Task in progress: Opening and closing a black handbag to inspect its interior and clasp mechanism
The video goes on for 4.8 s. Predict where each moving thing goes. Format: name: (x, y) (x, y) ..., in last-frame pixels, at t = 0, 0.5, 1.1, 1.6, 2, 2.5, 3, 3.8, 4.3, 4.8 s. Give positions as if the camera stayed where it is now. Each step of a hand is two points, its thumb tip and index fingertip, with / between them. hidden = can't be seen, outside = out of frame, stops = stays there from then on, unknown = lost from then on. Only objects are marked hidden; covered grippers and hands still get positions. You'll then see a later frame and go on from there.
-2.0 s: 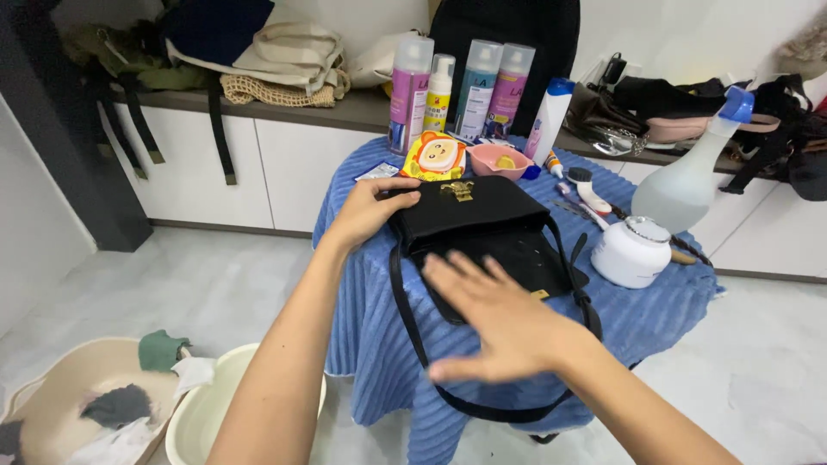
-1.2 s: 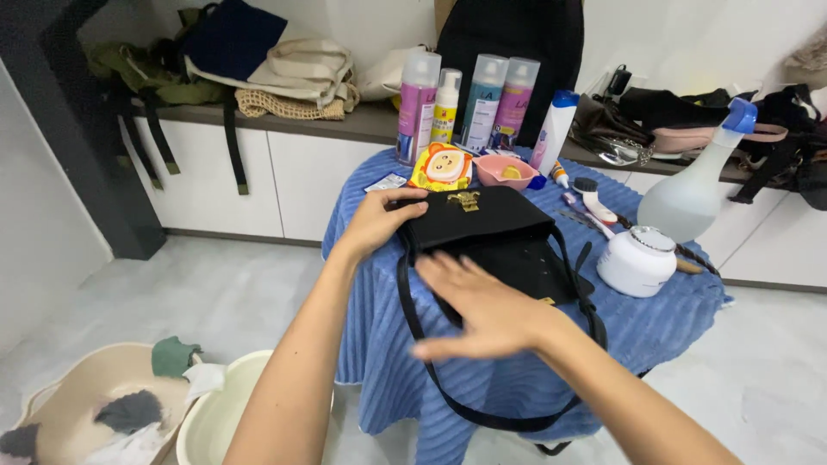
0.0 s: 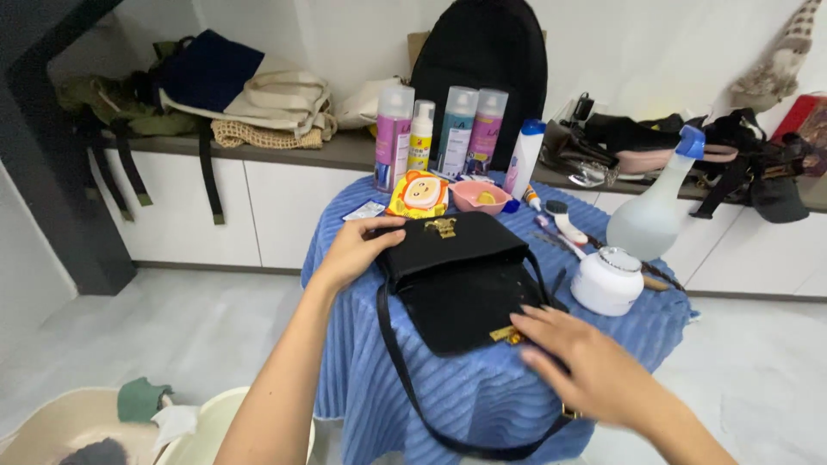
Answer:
right hand: (524, 355)/(509, 320) (487, 338)/(508, 287) (508, 361)/(498, 313) (535, 348)/(519, 307) (526, 326)/(509, 301) (479, 299)/(499, 266) (452, 314)/(475, 270) (472, 321)/(465, 293) (465, 326)/(456, 296) (455, 370)/(436, 295)

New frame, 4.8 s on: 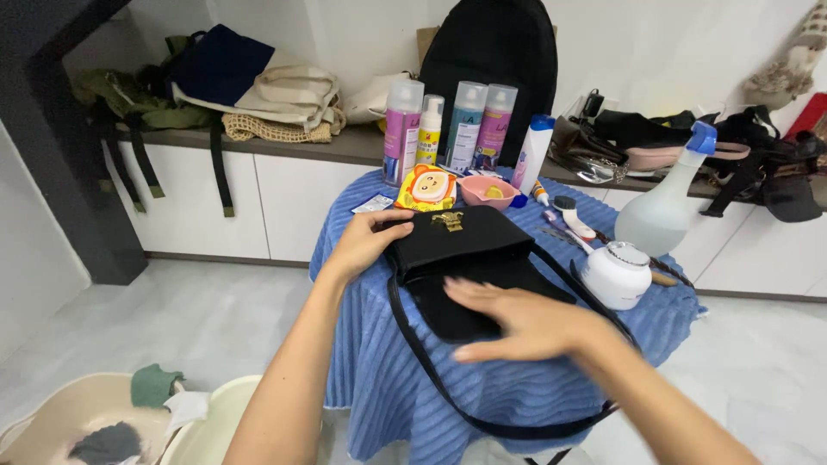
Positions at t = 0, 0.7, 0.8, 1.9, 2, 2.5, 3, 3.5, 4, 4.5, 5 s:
right hand: (461, 361)/(443, 288) (425, 426)/(406, 310) (444, 414)/(423, 314) (423, 439)/(410, 318) (448, 435)/(420, 333) (503, 308)/(525, 281) (459, 304)/(487, 270) (380, 361)/(409, 281) (394, 401)/(407, 301) (491, 305)/(518, 279) (461, 283)/(495, 267)

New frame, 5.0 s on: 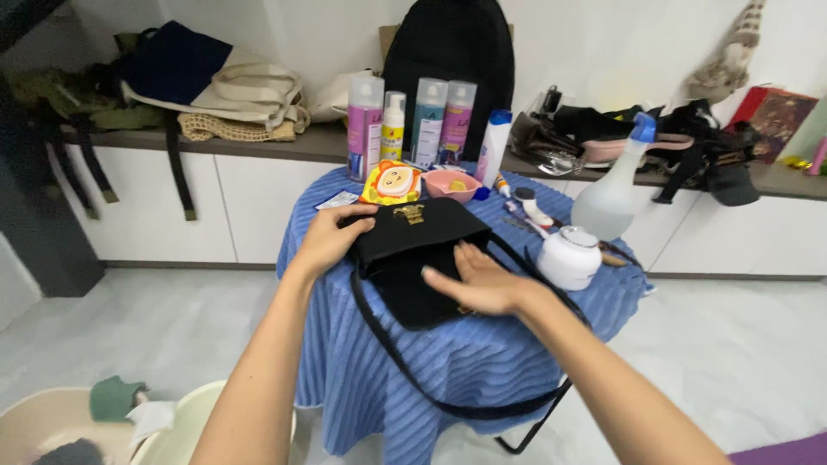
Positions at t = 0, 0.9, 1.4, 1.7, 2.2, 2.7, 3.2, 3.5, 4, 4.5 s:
black handbag with gold clasp: (423, 248) (425, 248) (424, 246) (424, 248) (428, 250) (423, 245) (426, 249) (430, 250) (442, 251) (414, 242)
left hand: (377, 220)/(380, 205) (376, 218)/(381, 203) (374, 222)/(378, 205) (375, 223)/(379, 206) (379, 224)/(385, 210) (372, 223)/(379, 209) (376, 221)/(380, 208) (380, 220)/(382, 208) (421, 288)/(392, 200) (369, 171)/(369, 155)
right hand: (423, 267)/(458, 251) (339, 341)/(366, 272) (451, 262)/(474, 243) (477, 298)/(492, 263) (443, 372)/(428, 286) (392, 285)/(385, 252) (454, 273)/(472, 245) (468, 309)/(452, 277) (493, 240)/(486, 236) (545, 230)/(516, 235)

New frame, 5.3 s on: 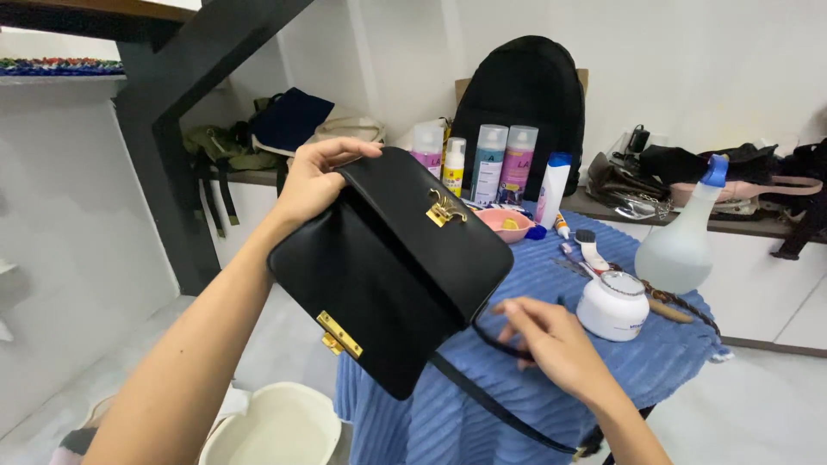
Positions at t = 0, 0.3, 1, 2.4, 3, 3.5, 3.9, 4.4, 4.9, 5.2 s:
black handbag with gold clasp: (394, 265) (390, 258) (438, 290) (473, 266) (462, 290) stops
left hand: (355, 178)/(377, 157) (348, 177)/(360, 156) (422, 220)/(446, 176) (431, 191)/(437, 197) (423, 262)/(438, 225) (404, 239)/(420, 233) (406, 243)/(418, 238) (407, 243)/(418, 238) (417, 259)/(419, 241) (408, 267)/(423, 247)
right hand: (509, 306)/(490, 317) (483, 324)/(495, 293) (491, 267)/(501, 256) (546, 274)/(534, 281) (549, 286)/(549, 285) (592, 297)/(617, 301) (597, 303)/(629, 309) (565, 255)/(572, 259) (452, 194)/(442, 199) (410, 247)/(414, 226)

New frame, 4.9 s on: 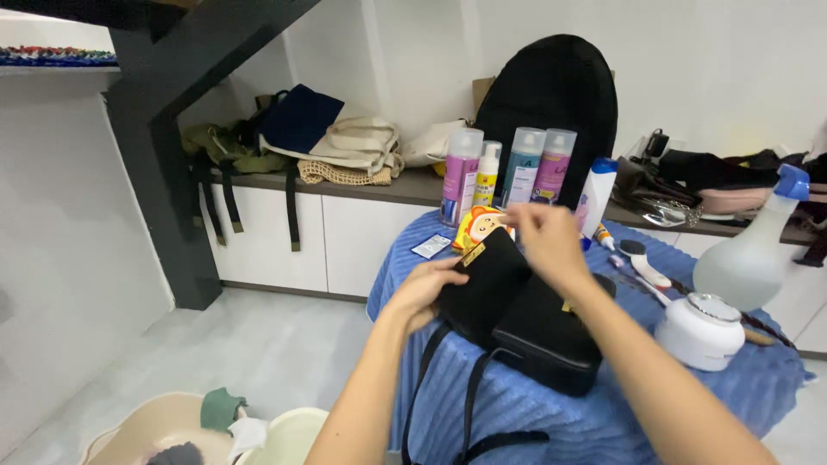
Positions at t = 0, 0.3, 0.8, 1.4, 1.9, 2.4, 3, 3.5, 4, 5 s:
left hand: (472, 278)/(467, 256) (459, 285)/(471, 263) (454, 286)/(469, 267) (451, 286)/(467, 264) (458, 280)/(468, 256) (468, 288)/(477, 253) (468, 298)/(487, 259) (468, 300)/(491, 265) (465, 294)/(479, 257) (465, 295)/(476, 257)
right hand: (516, 206)/(503, 212) (473, 266)/(471, 241) (456, 279)/(463, 251) (454, 294)/(463, 252) (460, 299)/(463, 249) (515, 228)/(506, 222) (501, 257)/(494, 249) (508, 259)/(501, 253) (509, 268)/(499, 256) (513, 281)/(496, 242)

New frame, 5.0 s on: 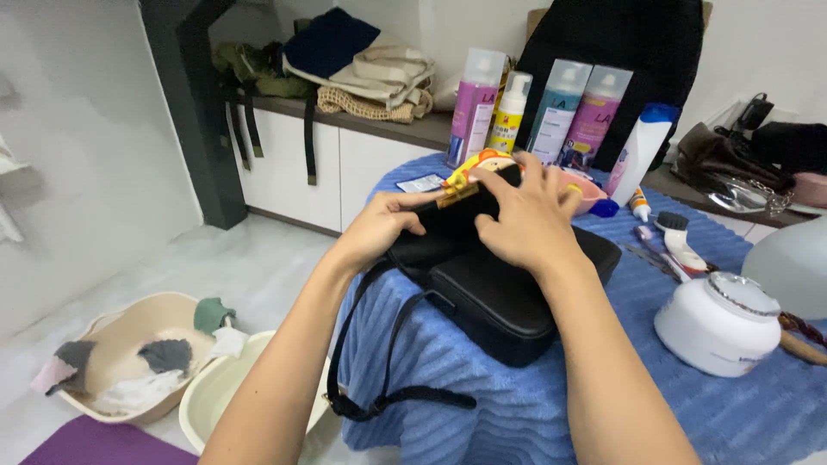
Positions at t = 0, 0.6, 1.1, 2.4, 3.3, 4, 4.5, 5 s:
left hand: (424, 230)/(448, 191) (424, 231)/(449, 192) (425, 230)/(448, 192) (425, 229)/(448, 194) (451, 181)/(460, 179) (478, 185)/(463, 189) (455, 179)/(469, 175) (449, 189)/(466, 183)
right hand: (485, 223)/(476, 177) (483, 221)/(468, 184) (486, 223)/(463, 183) (482, 229)/(454, 169) (487, 222)/(485, 159) stops

